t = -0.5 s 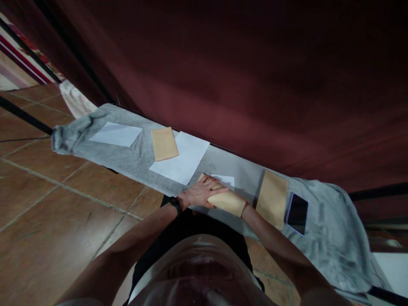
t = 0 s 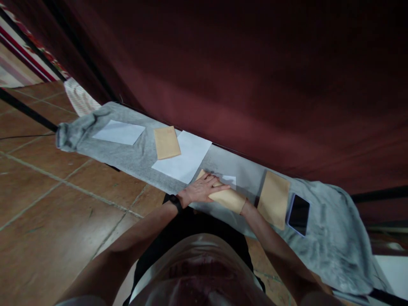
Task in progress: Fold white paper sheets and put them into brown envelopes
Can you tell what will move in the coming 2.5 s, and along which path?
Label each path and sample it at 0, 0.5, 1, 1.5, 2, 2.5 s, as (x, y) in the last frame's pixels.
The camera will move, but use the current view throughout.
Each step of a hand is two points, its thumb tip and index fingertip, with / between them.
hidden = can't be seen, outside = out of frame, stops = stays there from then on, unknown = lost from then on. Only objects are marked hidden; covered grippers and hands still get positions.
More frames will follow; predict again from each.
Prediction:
brown envelope: (221, 193) (208, 186) (188, 172) (188, 176) (188, 176) (190, 179)
left hand: (215, 200)/(228, 187) (208, 197)/(222, 182) (191, 185)/(194, 163) (191, 188)/(195, 166) (191, 189)/(195, 166) (194, 193)/(200, 169)

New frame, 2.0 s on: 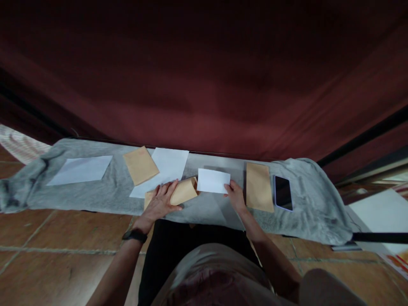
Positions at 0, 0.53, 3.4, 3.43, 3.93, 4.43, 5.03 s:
brown envelope: (171, 193) (175, 195) (203, 182) stops
folded white paper sheet: (214, 181) (209, 188) hidden hidden hidden hidden hidden
left hand: (180, 205)/(176, 181) (183, 208)/(182, 182) (207, 196)/(199, 188) (206, 196)/(199, 188) (206, 195)/(200, 187) (198, 196)/(192, 183) (210, 173)/(210, 165)
right hand: (225, 185)/(223, 188) (221, 190)/(219, 195) (215, 191)/(214, 193) (215, 191)/(214, 193) (216, 192)/(215, 192) (222, 195)/(217, 191) (217, 198)/(212, 195)

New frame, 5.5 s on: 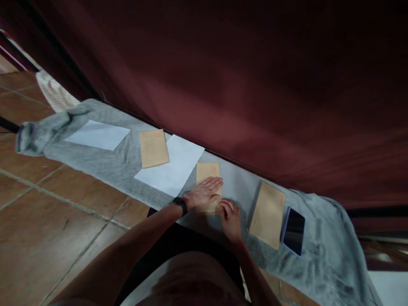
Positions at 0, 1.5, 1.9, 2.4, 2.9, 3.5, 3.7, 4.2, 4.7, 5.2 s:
left hand: (219, 197)/(224, 187) (211, 218)/(218, 212) (206, 216)/(214, 213) (200, 215)/(209, 210) (200, 215)/(210, 209) (202, 214)/(210, 209) (201, 215)/(210, 210) (198, 195)/(197, 183) (180, 189)/(183, 182) (185, 185)/(182, 185)
right hand: (223, 209)/(218, 205) (210, 179)/(213, 169) (210, 189)/(211, 177) (214, 220)/(212, 205) (216, 203)/(213, 192) (214, 183)/(215, 173) (213, 188)/(215, 177) (212, 198)/(213, 185) stops

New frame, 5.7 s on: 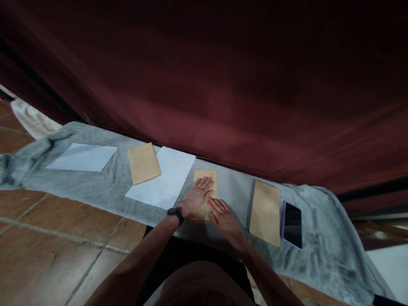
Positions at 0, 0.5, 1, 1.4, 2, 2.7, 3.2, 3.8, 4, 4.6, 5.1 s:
left hand: (211, 193)/(213, 183) (215, 187)/(217, 176) (213, 197)/(218, 187) (213, 207)/(218, 195) (212, 226)/(217, 214) (209, 235)/(216, 222) (207, 229)/(214, 221) (204, 228)/(212, 220) stops
right hand: (211, 214)/(207, 204) (213, 217)/(206, 209) (215, 218)/(207, 211) (219, 216)/(211, 214) (217, 210)/(211, 203) (210, 190)/(209, 179) (210, 210)/(207, 198) (207, 188)/(207, 177) (204, 189)/(204, 178) (202, 212)/(198, 199) (215, 189)/(211, 179)

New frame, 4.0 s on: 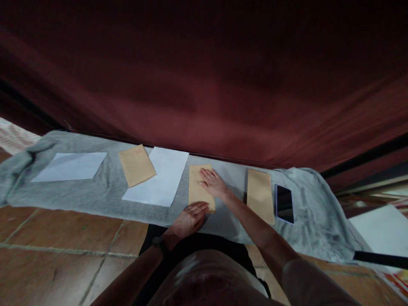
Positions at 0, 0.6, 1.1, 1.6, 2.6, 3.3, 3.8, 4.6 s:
left hand: (204, 218)/(210, 211) (204, 219)/(210, 213) (202, 219)/(210, 211) (203, 218)/(210, 211) (214, 189)/(214, 178) (211, 194)/(214, 183) (208, 206)/(214, 196) (201, 217)/(205, 206)
right hand: (200, 184)/(199, 173) (201, 204)/(195, 193) (211, 182)/(205, 173) (210, 196)/(206, 184) (213, 229)/(208, 215) (213, 228)/(208, 215) (213, 228)/(208, 215) (215, 224)/(209, 215)

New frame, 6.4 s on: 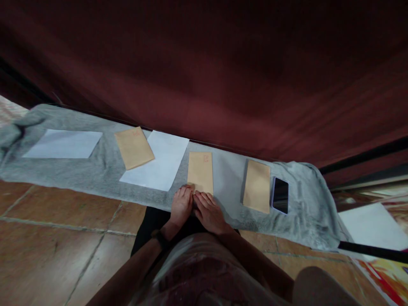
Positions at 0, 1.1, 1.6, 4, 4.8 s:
brown envelope: (200, 174) (201, 173) (200, 174) (212, 175) (210, 174)
left hand: (192, 195)/(196, 190) (199, 206)/(202, 190) (205, 210)/(208, 195) (201, 192)/(203, 183) (216, 208)/(220, 197)
right hand: (197, 210)/(194, 196) (196, 204)/(197, 188) (203, 175)/(202, 165) (204, 198)/(198, 206) (211, 167)/(208, 159)

